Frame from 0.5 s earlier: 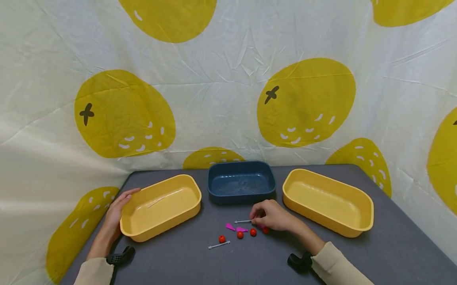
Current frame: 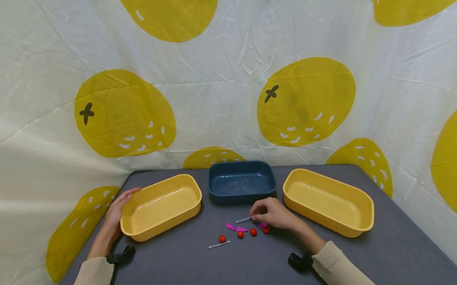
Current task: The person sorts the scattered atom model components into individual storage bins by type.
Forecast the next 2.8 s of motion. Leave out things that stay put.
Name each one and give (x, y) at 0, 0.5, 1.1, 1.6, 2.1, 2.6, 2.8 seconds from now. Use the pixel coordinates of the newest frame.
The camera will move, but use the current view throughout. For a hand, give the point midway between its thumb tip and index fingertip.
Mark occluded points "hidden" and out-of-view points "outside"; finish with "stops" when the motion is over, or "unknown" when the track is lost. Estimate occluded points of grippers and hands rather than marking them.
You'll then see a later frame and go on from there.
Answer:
thin gray bond stick: (245, 219) (244, 217) (242, 217) (241, 214) (231, 209) (221, 202) (218, 200)
right hand: (256, 219) (255, 217) (253, 216) (252, 214) (242, 208) (232, 201) (228, 199)

